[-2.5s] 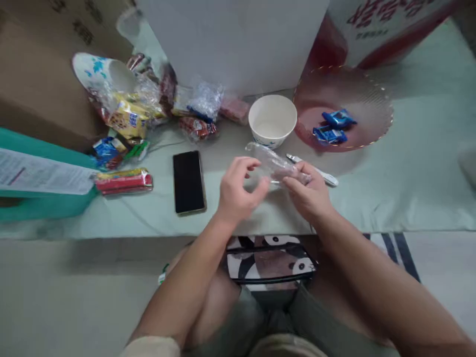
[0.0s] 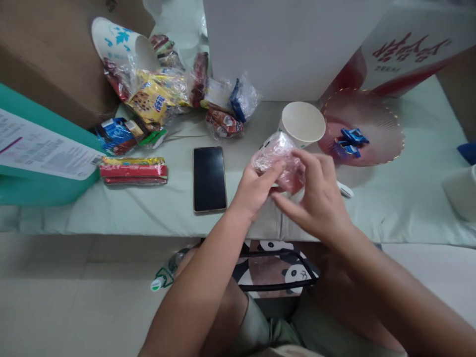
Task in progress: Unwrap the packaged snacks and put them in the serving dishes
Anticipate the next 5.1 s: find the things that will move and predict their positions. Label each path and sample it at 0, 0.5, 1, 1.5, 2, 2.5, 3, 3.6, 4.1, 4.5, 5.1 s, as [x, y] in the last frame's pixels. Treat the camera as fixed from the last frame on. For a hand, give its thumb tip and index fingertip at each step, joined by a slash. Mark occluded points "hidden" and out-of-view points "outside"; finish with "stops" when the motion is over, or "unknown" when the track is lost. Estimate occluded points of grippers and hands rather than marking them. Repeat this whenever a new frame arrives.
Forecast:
pink and orange snack packets: [283, 167] [317, 192] [322, 197] [296, 168] [299, 171] [291, 157] [294, 166] [295, 183] [304, 185] stops
large clear plastic wrap: [280, 161] [320, 194] [323, 196] [302, 164] [304, 166] [305, 154] [304, 164] [303, 184] [328, 189] [314, 184] [298, 178]
white utility knife: [344, 188] [344, 188] [344, 188] [330, 174] [311, 175] [308, 182] [328, 175] [342, 181] stops
left hand: [290, 161]/[280, 158] [301, 173]/[295, 177] [314, 189]/[309, 188] [291, 168]/[276, 161] [288, 169]/[281, 159] [286, 153]/[270, 149] [288, 166]/[276, 158] [286, 184]/[282, 166] [289, 185]/[285, 167] [266, 162]/[269, 165] [257, 162]/[259, 160]
right hand: [287, 190]/[295, 152] [300, 213]/[301, 197] [310, 193]/[315, 189] [326, 178]/[329, 171] [310, 184]/[300, 184] [308, 186]/[296, 187] [328, 179]/[327, 177] [323, 194]/[318, 194] [362, 188]/[355, 178] [317, 205]/[311, 187] [308, 199]/[306, 187]

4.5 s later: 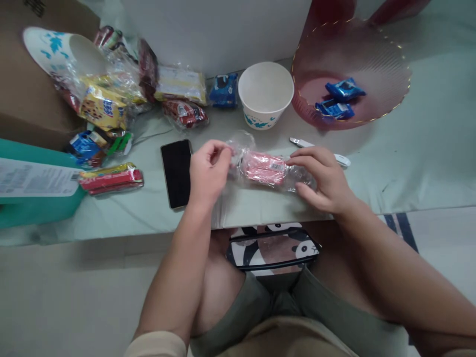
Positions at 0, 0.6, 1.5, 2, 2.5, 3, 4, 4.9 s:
pink and orange snack packets: [263, 169] [263, 166] [259, 161] [259, 161] [253, 166] [262, 170] [364, 68] [314, 91]
large clear plastic wrap: [266, 168] [250, 163] [269, 100] [268, 89] [254, 130] [247, 132] [263, 173] [254, 170]
left hand: [226, 150]/[230, 152] [221, 150]/[220, 148] [214, 123]/[213, 134] [203, 111]/[207, 130] [228, 140]/[222, 147] [211, 130]/[214, 148] [224, 142]/[224, 152] [194, 142]/[207, 165]
right hand: [291, 186]/[281, 168] [280, 181]/[278, 169] [328, 71]/[321, 81] [309, 123]/[304, 114] [253, 181]/[249, 157] [264, 184]/[253, 158] [328, 99]/[371, 42] [305, 152]/[338, 97]

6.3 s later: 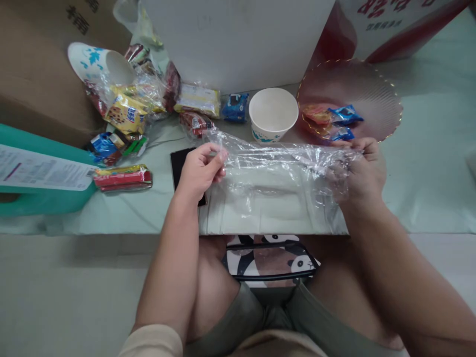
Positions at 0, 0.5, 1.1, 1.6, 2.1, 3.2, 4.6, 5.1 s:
large clear plastic wrap: [281, 169] [275, 176] [277, 176] [252, 209] [273, 165] [262, 158] [263, 169] [256, 186]
left hand: [233, 153]/[224, 156] [224, 162]/[212, 160] [220, 162]/[212, 160] [238, 198]/[231, 174] [207, 147]/[205, 148] [259, 201]/[247, 175] [242, 175]/[245, 173] [248, 164]/[236, 168]
right hand: [337, 150]/[357, 152] [329, 154]/[340, 152] [339, 162]/[350, 161] [279, 214]/[277, 178] [283, 165]/[293, 171] [281, 197]/[277, 176] [284, 177]/[279, 175] [267, 183]/[272, 173]

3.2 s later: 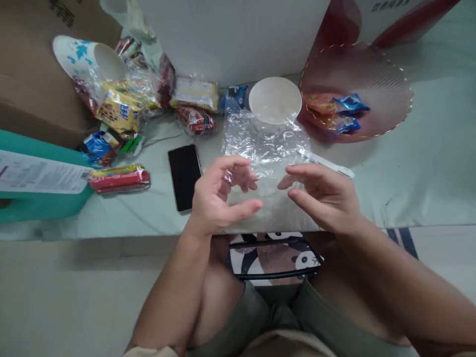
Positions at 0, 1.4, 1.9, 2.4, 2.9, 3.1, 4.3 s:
large clear plastic wrap: [266, 151] [266, 164] [260, 182] [273, 174] [272, 168] [286, 158] [268, 90]
left hand: [264, 197]/[251, 170] [244, 171]/[247, 169] [251, 159]/[237, 164] [259, 171]/[256, 164] [247, 166]/[245, 153] [280, 176]/[275, 153] [251, 163]/[249, 173]
right hand: [288, 192]/[283, 170] [289, 171]/[283, 170] [271, 179]/[276, 168] [285, 168]/[287, 164] [284, 172]/[293, 162] [284, 175]/[300, 177] [273, 99]/[275, 90]

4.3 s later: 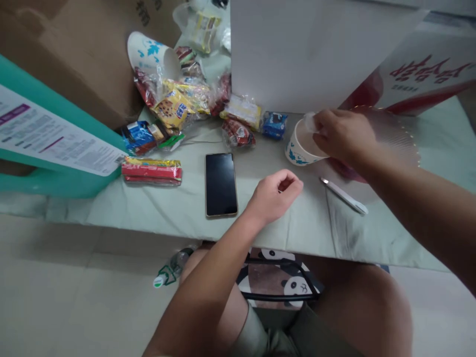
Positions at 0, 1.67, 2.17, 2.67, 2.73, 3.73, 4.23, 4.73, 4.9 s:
large clear plastic wrap: [311, 123] [312, 166] [312, 169] [319, 168] [317, 167] [314, 156] [313, 151] stops
white paper bowl with blue pattern: [306, 143] [317, 164] [317, 164] [320, 164] [319, 163] [314, 148] [307, 154] [311, 145] [311, 145]
blue snack packets: [274, 125] [274, 125] [274, 125] [274, 125] [274, 125] [274, 125] [267, 125] [325, 168] [369, 201]
clear plastic wrap: [274, 125] [274, 125] [274, 125] [274, 125] [274, 125] [274, 125] [267, 125] [319, 167] [356, 197]
left hand: [301, 182]/[296, 190] [300, 181]/[305, 166] [301, 182]/[306, 173] [302, 181]/[306, 173] [302, 181]/[306, 173] [296, 176]/[299, 157] [290, 175]/[294, 162] [310, 168]/[304, 160] [340, 208]/[346, 186]
right hand: [316, 132]/[316, 125] [308, 167]/[309, 172] [310, 179]/[306, 174] [320, 161]/[300, 159] [319, 160]/[301, 156] [291, 147]/[309, 146] [270, 142]/[269, 118] unknown

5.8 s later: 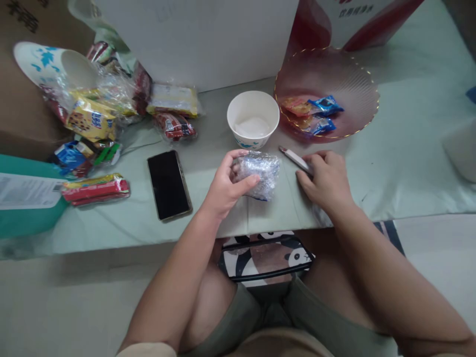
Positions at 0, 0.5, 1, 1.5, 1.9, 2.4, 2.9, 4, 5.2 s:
white utility knife: [300, 163] [283, 165] [264, 180] [264, 179] [277, 180] [300, 168] stops
blue snack packets: [258, 176] [245, 183] [250, 175] [250, 177] [248, 177] [252, 177] [248, 177] [248, 176] [259, 185]
clear plastic wrap: [258, 176] [246, 183] [251, 174] [251, 176] [249, 177] [253, 177] [247, 173] [236, 165] [250, 202]
left hand: [262, 177]/[249, 155] [249, 186]/[242, 152] [258, 184]/[241, 155] [252, 183]/[247, 153] [251, 183]/[245, 160] [256, 196]/[253, 160] [231, 165]/[232, 167] [202, 154]/[198, 164] [220, 200]/[224, 216]
right hand: [299, 170]/[300, 162] [292, 172]/[283, 175] [273, 184]/[265, 181] [273, 183]/[264, 179] [286, 183]/[279, 182] [309, 174]/[304, 170] [271, 186]/[266, 177] [286, 173]/[291, 175] [293, 207]/[291, 212]

